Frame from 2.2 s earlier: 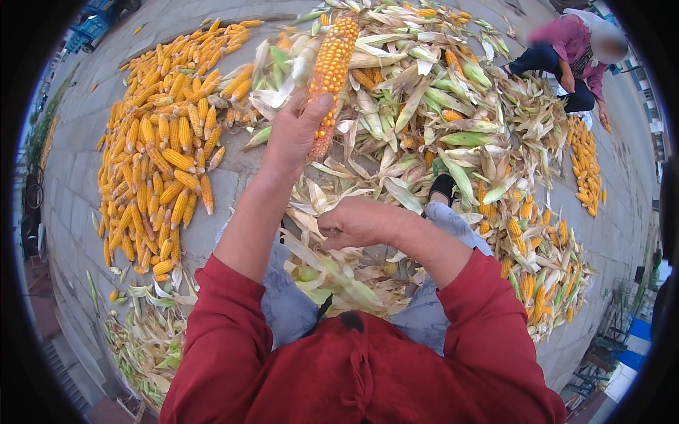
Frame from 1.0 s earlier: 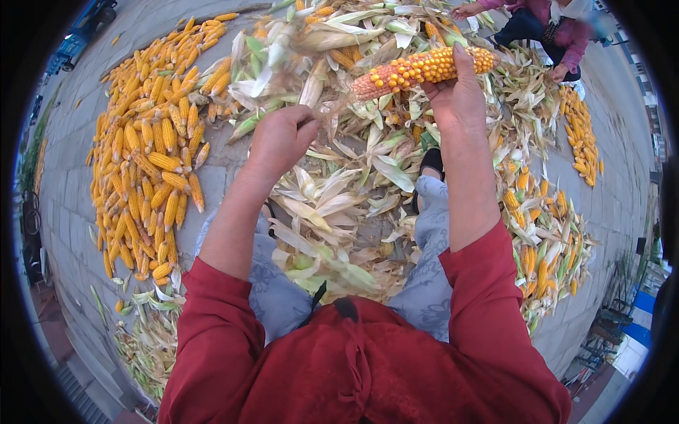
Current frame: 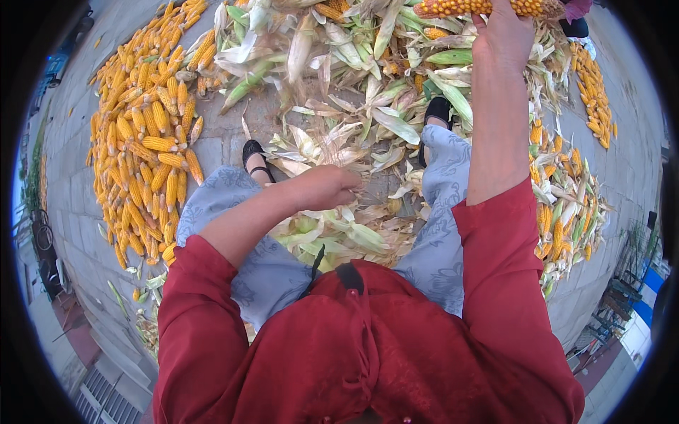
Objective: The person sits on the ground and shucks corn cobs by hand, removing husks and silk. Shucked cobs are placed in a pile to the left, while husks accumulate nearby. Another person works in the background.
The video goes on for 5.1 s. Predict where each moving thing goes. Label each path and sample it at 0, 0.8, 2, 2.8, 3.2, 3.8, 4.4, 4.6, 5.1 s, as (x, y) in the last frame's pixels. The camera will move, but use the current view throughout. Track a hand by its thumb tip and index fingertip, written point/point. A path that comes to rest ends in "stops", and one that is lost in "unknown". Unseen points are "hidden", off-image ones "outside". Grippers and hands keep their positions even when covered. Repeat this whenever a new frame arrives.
corn cob with sparse kernels and reddish tip: (483, 6) (344, 50) hidden hidden hidden hidden hidden hidden hidden
full yellow ear of corn: (300, 48) hidden (301, 47) (374, 44) (332, 48) (332, 43) (261, 53) (232, 62) (212, 78)
bunch of pale dry corn husks: (300, 48) hidden (301, 47) (365, 51) (319, 51) (311, 43) (271, 46) (264, 55) (218, 100)
left hand: (349, 200)/(354, 189) (359, 87)/(331, 48) (314, 70)/(291, 68) (358, 114)/(335, 80) (356, 103)/(340, 63) (351, 88)/(336, 49) (225, 39)/(259, 29) (226, 41)/(269, 27) (180, 42)/(188, 45)
right hand: outside (342, 5)/(346, 6) (392, 91)/(377, 74) outside (338, 6)/(326, 9) outside (320, 11)/(304, 9) (293, 38)/(275, 57) (274, 226)/(284, 222)

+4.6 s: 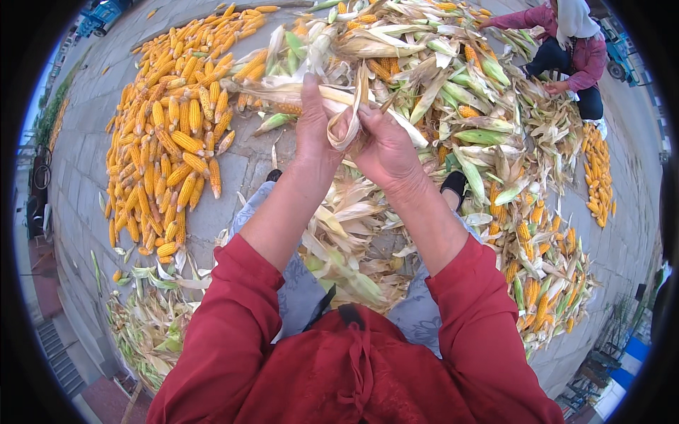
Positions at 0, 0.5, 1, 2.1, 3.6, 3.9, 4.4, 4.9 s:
full yellow ear of corn: (297, 99) (268, 105) (368, 113) (290, 111) (306, 116) (301, 106) (315, 103) (326, 131)
bunch of pale dry corn husks: (331, 104) (282, 133) (389, 104) (333, 204) (326, 234) (341, 254) (324, 191) (324, 191)
left hand: (299, 77)/(337, 76) (255, 60)/(257, 64) (383, 148)/(359, 91) (242, 58)/(262, 70) (284, 59)/(316, 74) (269, 59)/(300, 67) (310, 68)/(315, 66) (315, 107)/(340, 71)
right hand: (368, 102)/(348, 114) (312, 262)/(318, 260) (386, 76)/(373, 88) (326, 239)/(350, 256) (329, 194)/(336, 174) (339, 238)/(342, 213) (348, 170)/(366, 129) (338, 206)/(323, 172)

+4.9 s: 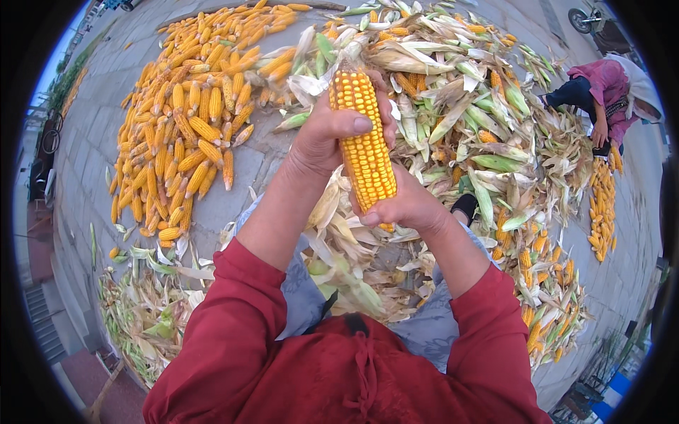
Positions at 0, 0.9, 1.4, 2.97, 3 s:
full yellow ear of corn: (364, 143) (373, 117) (432, 112) (365, 115) (360, 111)
left hand: (361, 119)/(384, 86) (338, 59)/(364, 78) (377, 97)/(378, 109) (364, 100)/(373, 101) (359, 97)/(368, 98)
right hand: (366, 218)/(351, 182) (361, 176)/(379, 145) (429, 119)/(407, 121) (376, 161)/(378, 170) (368, 172)/(373, 180)

